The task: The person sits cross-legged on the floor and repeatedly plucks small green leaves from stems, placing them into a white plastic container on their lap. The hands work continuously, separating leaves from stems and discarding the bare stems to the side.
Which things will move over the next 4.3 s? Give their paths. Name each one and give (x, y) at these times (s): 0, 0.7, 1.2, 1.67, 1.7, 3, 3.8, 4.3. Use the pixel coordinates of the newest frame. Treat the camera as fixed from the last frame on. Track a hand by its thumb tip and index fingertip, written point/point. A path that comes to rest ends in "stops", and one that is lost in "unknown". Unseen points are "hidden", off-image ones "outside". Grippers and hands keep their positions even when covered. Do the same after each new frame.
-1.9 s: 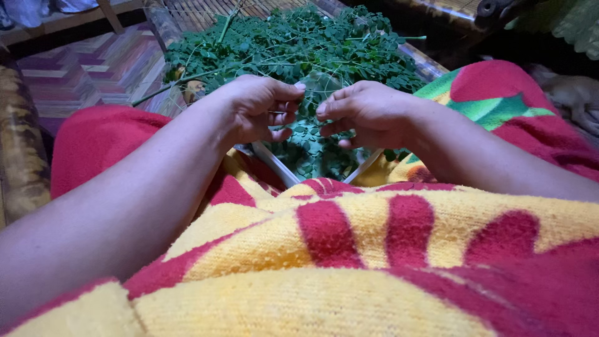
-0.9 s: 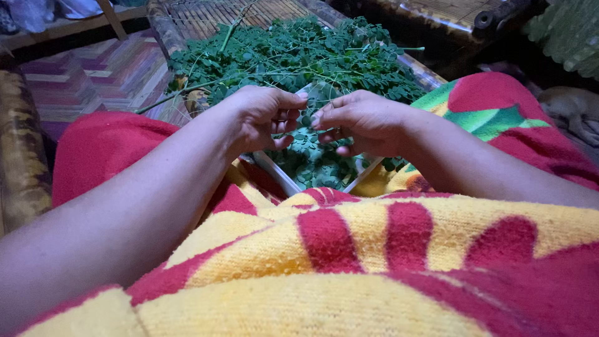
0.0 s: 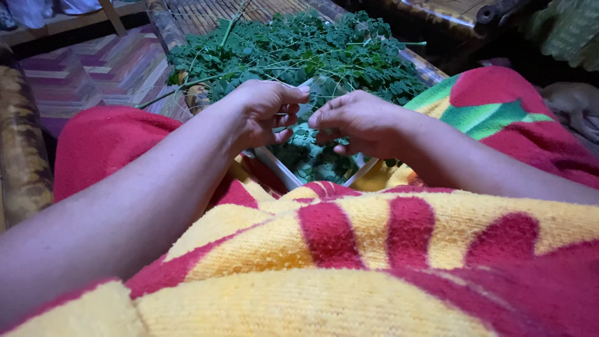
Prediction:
long leafy moringa branch: (225, 75) (260, 86) (246, 77) (221, 93) (224, 93) (230, 90) (229, 64) (218, 85)
thin stripped moringa sprig: (317, 97) (317, 103) (327, 88) (363, 78) (365, 78) (401, 72) (397, 53) (381, 81)
left hand: (309, 92)/(301, 99) (270, 52)/(259, 69) (263, 49)/(262, 60) (298, 73)/(299, 86) (303, 81)/(306, 93) (329, 94)/(324, 86) (318, 105)/(294, 74) (305, 100)/(290, 85)
right hand: (310, 119)/(311, 126) (334, 81)/(328, 95) (339, 90)/(334, 98) (376, 45)/(374, 56) (378, 46)/(374, 55) (341, 53)/(326, 68) (326, 19)/(319, 31) (342, 62)/(341, 65)

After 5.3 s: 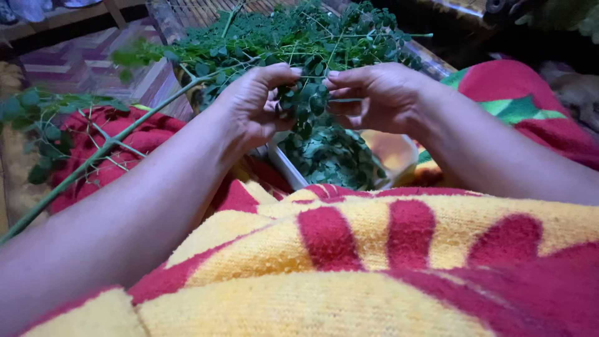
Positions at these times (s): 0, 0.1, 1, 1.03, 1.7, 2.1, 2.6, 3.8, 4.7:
left hand: (295, 71)/(288, 69) (304, 71)/(294, 71) (313, 81)/(314, 74) (314, 81)/(314, 74) (317, 89)/(310, 75) (314, 89)/(308, 74) (309, 89)/(302, 78) (317, 98)/(315, 84) (315, 97)/(314, 84)
right hand: (327, 73)/(327, 85) (328, 72)/(330, 81) (335, 93)/(336, 101) (335, 95)/(336, 101) (342, 95)/(340, 107) (344, 99)/(345, 106) (348, 112)/(349, 120) (331, 97)/(334, 108) (337, 105)/(338, 110)

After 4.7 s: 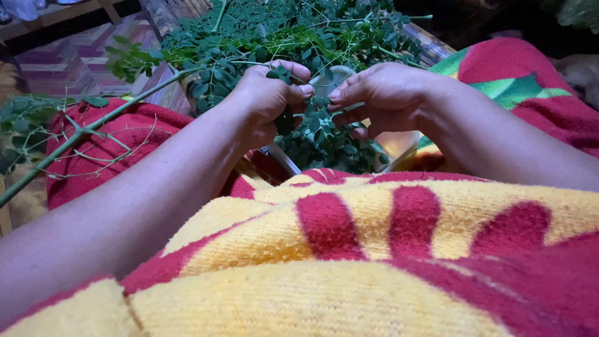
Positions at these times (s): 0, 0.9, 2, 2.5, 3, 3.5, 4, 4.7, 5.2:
left hand: (309, 88)/(307, 75) (310, 89)/(308, 74) (297, 85)/(300, 70) (315, 88)/(315, 66) (340, 113)/(333, 109) (330, 114)/(321, 116) (328, 68)/(334, 92) (322, 91)/(313, 93) (316, 88)/(306, 91)
right hand: (331, 96)/(333, 101) (328, 102)/(328, 110) (342, 106)/(343, 113) (339, 95)/(340, 103) (347, 105)/(346, 112) (353, 100)/(356, 108) (344, 109)/(333, 110) (335, 109)/(337, 114) (339, 127)/(350, 127)

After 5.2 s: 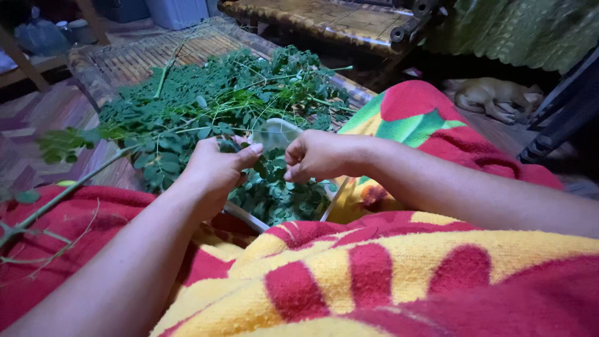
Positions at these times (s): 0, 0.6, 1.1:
right hand: (288, 178)/(298, 177) (299, 158)/(289, 158) (277, 154)/(281, 161)

